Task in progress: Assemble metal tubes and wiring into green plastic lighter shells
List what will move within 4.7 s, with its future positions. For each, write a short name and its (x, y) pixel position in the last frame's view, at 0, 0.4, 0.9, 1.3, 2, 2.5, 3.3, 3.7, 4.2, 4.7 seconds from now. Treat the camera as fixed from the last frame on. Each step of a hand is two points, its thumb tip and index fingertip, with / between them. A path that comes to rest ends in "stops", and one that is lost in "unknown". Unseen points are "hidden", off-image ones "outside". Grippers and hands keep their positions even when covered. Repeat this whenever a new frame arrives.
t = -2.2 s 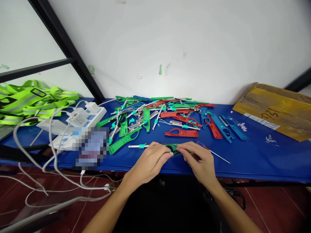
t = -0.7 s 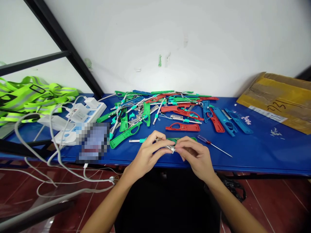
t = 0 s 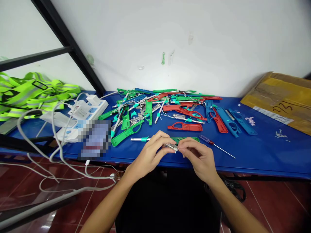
green lighter shell with metal tube: (181, 140) (181, 140) (181, 140) (181, 140) (181, 140) (183, 138) (188, 143) (189, 144) (189, 145) (184, 143)
small clear fuel tank: (173, 148) (172, 147) (172, 146) (172, 146) (179, 144) (191, 135) (189, 142) stops
left hand: (172, 149)/(177, 145) (172, 149)/(177, 145) (172, 148)/(176, 143) (173, 148)/(177, 142) (185, 147)/(177, 146) (178, 137)/(180, 133) (173, 146)/(177, 147) (176, 143)/(177, 149) (180, 144)/(180, 150) (174, 140)/(177, 142)
right hand: (180, 147)/(177, 149) (179, 148)/(176, 149) (179, 148)/(176, 147) (179, 147)/(175, 147) (178, 149)/(177, 147) (197, 140)/(190, 132) (194, 145)/(190, 140) (194, 145)/(189, 141) stops

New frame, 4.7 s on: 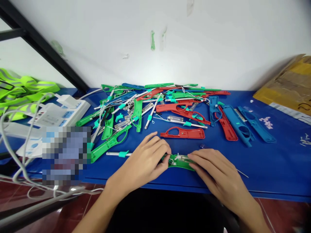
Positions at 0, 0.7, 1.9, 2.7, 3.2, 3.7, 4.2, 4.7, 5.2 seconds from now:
right hand: (194, 165)/(188, 158) (194, 165)/(186, 157) (197, 164)/(183, 156) (195, 163)/(183, 154) (198, 163)/(183, 154) (195, 164)/(184, 155) (198, 167)/(182, 157) (197, 168)/(184, 158) (192, 164)/(182, 154)

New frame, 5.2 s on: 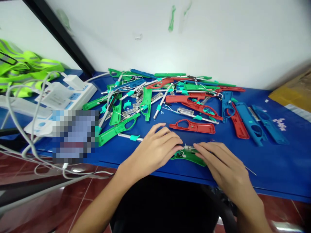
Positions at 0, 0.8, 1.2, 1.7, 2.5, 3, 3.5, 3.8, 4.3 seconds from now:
green lighter shell with metal tube: (185, 155) (182, 152) (181, 152) (180, 152) (178, 152) (177, 152) (178, 149) (179, 149) (175, 149)
left hand: (182, 147)/(181, 145) (177, 158)/(176, 145) (175, 162)/(177, 145) (176, 162)/(178, 145) (159, 149)/(164, 145) (162, 149)/(163, 145) (157, 147)/(161, 145) (156, 148)/(165, 145) (156, 147)/(165, 144)
right hand: (201, 157)/(193, 147) (201, 158)/(192, 150) (203, 158)/(190, 149) (209, 160)/(190, 150) (200, 159)/(188, 148) (202, 159)/(188, 151) (204, 156)/(191, 150) (201, 157)/(190, 149) (174, 129)/(163, 121)

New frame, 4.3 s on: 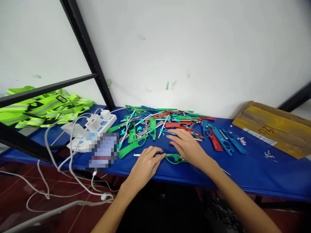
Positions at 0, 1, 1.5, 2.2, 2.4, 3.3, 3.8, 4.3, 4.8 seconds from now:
green lighter shell cover: (153, 128) (191, 153) (183, 154) (173, 156) (173, 156) (175, 159) (175, 159) (176, 159) (178, 159)
left hand: (161, 158)/(168, 155) (165, 158)/(163, 142) (165, 161)/(166, 147) (162, 156)/(166, 153) stops
right hand: (172, 143)/(165, 138) (186, 159)/(187, 145) (180, 159)/(182, 147) (175, 160)/(172, 152) (177, 161)/(174, 153) (179, 164)/(177, 155) (179, 164)/(179, 155) (180, 164)/(179, 157) (186, 162)/(181, 154)

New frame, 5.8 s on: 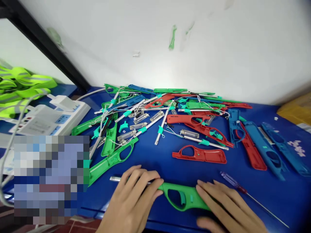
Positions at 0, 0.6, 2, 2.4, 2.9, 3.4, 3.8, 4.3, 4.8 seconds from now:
green lighter shell with metal tube: (184, 198) (190, 205) (215, 218) (213, 228) outside outside (220, 232) outside (211, 229)
green lighter shell cover: (185, 196) (191, 201) (216, 216) (214, 227) outside outside (221, 231) outside (212, 228)
left hand: (156, 188)/(164, 182) (154, 193)/(165, 183) (220, 231)/(220, 198) (190, 221)/(198, 194) outside/(218, 211) (194, 225)/(192, 181) (198, 214)/(192, 190) (204, 224)/(203, 194) outside/(215, 215)
right hand: (201, 220)/(199, 185) (209, 217)/(199, 197) outside/(206, 219) outside outside outside outside outside outside/(195, 211)

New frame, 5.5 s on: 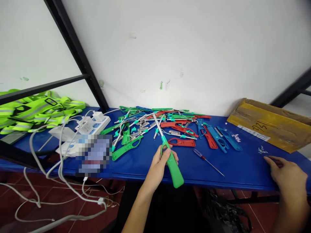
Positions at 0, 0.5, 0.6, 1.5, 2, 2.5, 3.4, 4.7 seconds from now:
green lighter shell with metal tube: (172, 165) (167, 162) (166, 163) (162, 147) (164, 148) (164, 150) (165, 155) (160, 155)
green lighter shell cover: (173, 165) (168, 162) (167, 163) (162, 147) (165, 148) (165, 150) (166, 155) (161, 154)
left hand: (170, 147)/(173, 147) (176, 150)/(172, 151) (175, 148)/(171, 150) (162, 142)/(161, 136) (165, 144)/(164, 138) (164, 145)/(164, 137) (171, 151)/(162, 134) (146, 141)/(149, 137)
right hand: (264, 154)/(266, 161) (263, 152)/(267, 157) (266, 149)/(270, 156) (174, 164)/(172, 166) (174, 163)/(172, 167) (172, 165)/(171, 169) (168, 170)/(171, 173) (170, 165)/(166, 160)

